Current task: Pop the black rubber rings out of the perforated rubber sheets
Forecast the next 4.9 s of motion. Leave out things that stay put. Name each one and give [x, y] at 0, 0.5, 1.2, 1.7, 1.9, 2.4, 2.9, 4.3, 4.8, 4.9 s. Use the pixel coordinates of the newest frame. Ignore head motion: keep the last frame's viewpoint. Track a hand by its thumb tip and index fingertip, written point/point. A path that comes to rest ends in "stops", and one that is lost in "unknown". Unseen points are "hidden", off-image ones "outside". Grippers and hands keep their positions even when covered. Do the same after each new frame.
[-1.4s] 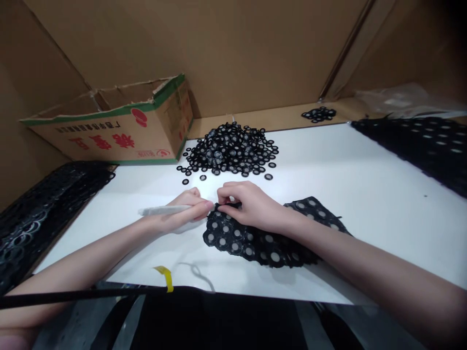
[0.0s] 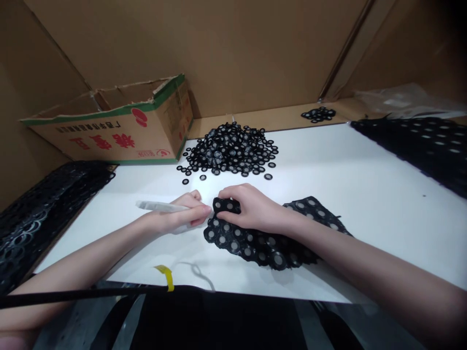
white pen-shaped craft knife: [174, 209] [171, 211] [167, 211] [169, 213] [171, 212] [169, 213] [164, 208] [141, 187] stops
left hand: [209, 208]/[188, 225] [206, 202]/[197, 222] [204, 205]/[189, 229] [209, 207]/[186, 225] [209, 209]/[186, 225] [205, 203]/[189, 225] [202, 200]/[185, 226] [175, 173]/[175, 173] [140, 172]/[146, 175] [149, 167]/[155, 171]
right hand: [220, 214]/[229, 213] [219, 220]/[238, 212] [222, 220]/[240, 215] [223, 219]/[235, 215] [223, 220]/[236, 215] [218, 222]/[239, 215] [219, 218]/[236, 216] [213, 210]/[228, 206] [222, 196]/[223, 196] [222, 192]/[222, 191]

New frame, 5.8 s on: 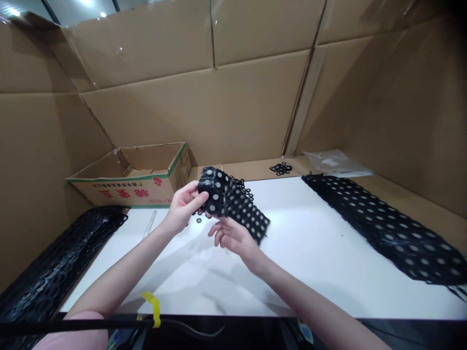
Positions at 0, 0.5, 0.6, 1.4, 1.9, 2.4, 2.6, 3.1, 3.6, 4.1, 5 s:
small black perforated rubber sheet: [233, 201] [196, 232] [199, 234] [212, 237] [215, 234] [216, 238] [218, 237] [218, 236] [218, 238] stops
left hand: [206, 194]/[205, 193] [180, 260]/[181, 256] [180, 280]/[183, 270] [220, 204]/[224, 197] [222, 206]/[224, 193] [221, 208]/[227, 204] [226, 215]/[226, 195] [227, 214]/[226, 200] [226, 208]/[224, 202] stops
right hand: [219, 241]/[209, 226] [221, 196]/[215, 204] [216, 200]/[215, 206] [217, 209]/[221, 209] [222, 205]/[225, 211] [222, 206]/[221, 210] [225, 207]/[222, 209] [225, 205]/[224, 207] [227, 205]/[226, 210] [225, 207]/[229, 215] [227, 206]/[230, 215]

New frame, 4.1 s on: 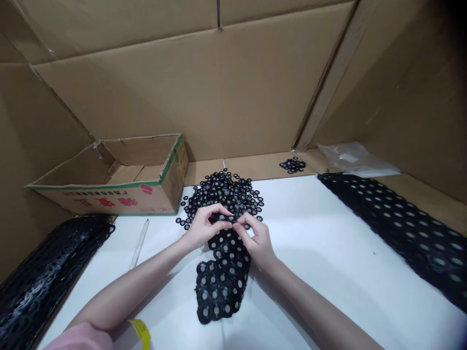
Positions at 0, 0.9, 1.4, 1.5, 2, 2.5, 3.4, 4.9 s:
small black perforated rubber sheet: [228, 268] [227, 268] [227, 268] [227, 268] [227, 268] [230, 272] [231, 273] [238, 262]
left hand: [233, 223]/[231, 219] [233, 226]/[230, 216] [232, 225]/[227, 221] [233, 225]/[226, 222] [232, 219]/[236, 213] [233, 220]/[234, 221] [230, 210]/[231, 216] [218, 180]/[221, 177]
right hand: [234, 222]/[239, 232] [237, 221]/[241, 232] [235, 222]/[239, 233] [235, 222]/[239, 233] [232, 223]/[232, 225] [227, 226]/[230, 238] [226, 228]/[233, 242] [242, 212]/[241, 217]

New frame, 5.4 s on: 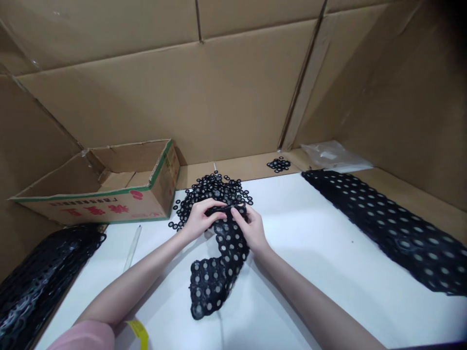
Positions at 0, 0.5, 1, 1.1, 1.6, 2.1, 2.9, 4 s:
small black perforated rubber sheet: [225, 260] [223, 259] [223, 258] [222, 259] [223, 259] [221, 256] [225, 256] [220, 247]
left hand: [226, 215]/[227, 207] [223, 214]/[223, 211] [222, 213]/[222, 207] [222, 214]/[222, 209] [222, 210]/[224, 208] [216, 195]/[214, 194] [217, 198]/[220, 196] [221, 216]/[218, 213]
right hand: [233, 210]/[236, 216] [230, 211]/[232, 218] [225, 215]/[228, 214] [224, 215]/[227, 214] [225, 216]/[227, 219] [225, 214]/[230, 218] [231, 211]/[233, 211] [225, 219]/[232, 201]

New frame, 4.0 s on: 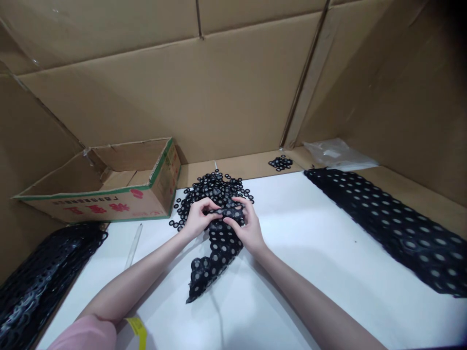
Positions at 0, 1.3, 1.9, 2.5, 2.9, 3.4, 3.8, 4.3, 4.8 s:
small black perforated rubber sheet: [220, 246] [221, 255] [222, 254] [221, 258] [221, 255] [222, 254] [223, 250] [219, 242] [220, 245]
left hand: [222, 215]/[218, 212] [212, 181]/[212, 181] [228, 216]/[232, 211] [228, 210]/[229, 219] [215, 190]/[217, 199] [212, 186]/[215, 187] [229, 225]/[231, 207] [223, 215]/[222, 211] [222, 217]/[221, 215]
right hand: [225, 217]/[232, 200] [225, 220]/[231, 201] [226, 217]/[235, 199] [228, 220]/[229, 197] [226, 221]/[228, 199] [227, 214]/[236, 196] [233, 209]/[243, 195] [225, 215]/[235, 198] [226, 217]/[234, 199]

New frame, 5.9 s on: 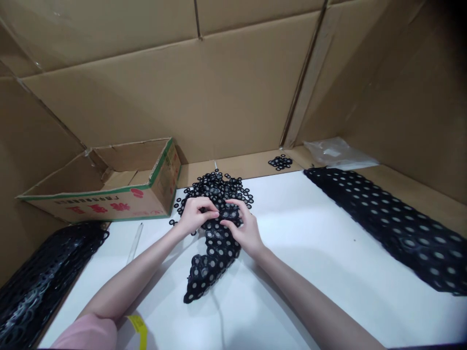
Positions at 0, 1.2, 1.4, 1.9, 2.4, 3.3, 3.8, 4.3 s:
small black perforated rubber sheet: [218, 247] [218, 244] [217, 248] [218, 247] [217, 244] [220, 242] [215, 236] [215, 236]
left hand: [221, 212]/[218, 216] [215, 189]/[219, 187] [232, 216]/[236, 210] [229, 210]/[233, 215] [221, 193]/[223, 196] [226, 221]/[228, 207] [222, 213]/[219, 209] [223, 212]/[219, 210]
right hand: [223, 219]/[227, 203] [224, 216]/[232, 198] [225, 217]/[232, 199] [228, 219]/[226, 199] [227, 219]/[226, 199] [232, 209]/[240, 195] [223, 217]/[233, 198] [226, 214]/[234, 197]

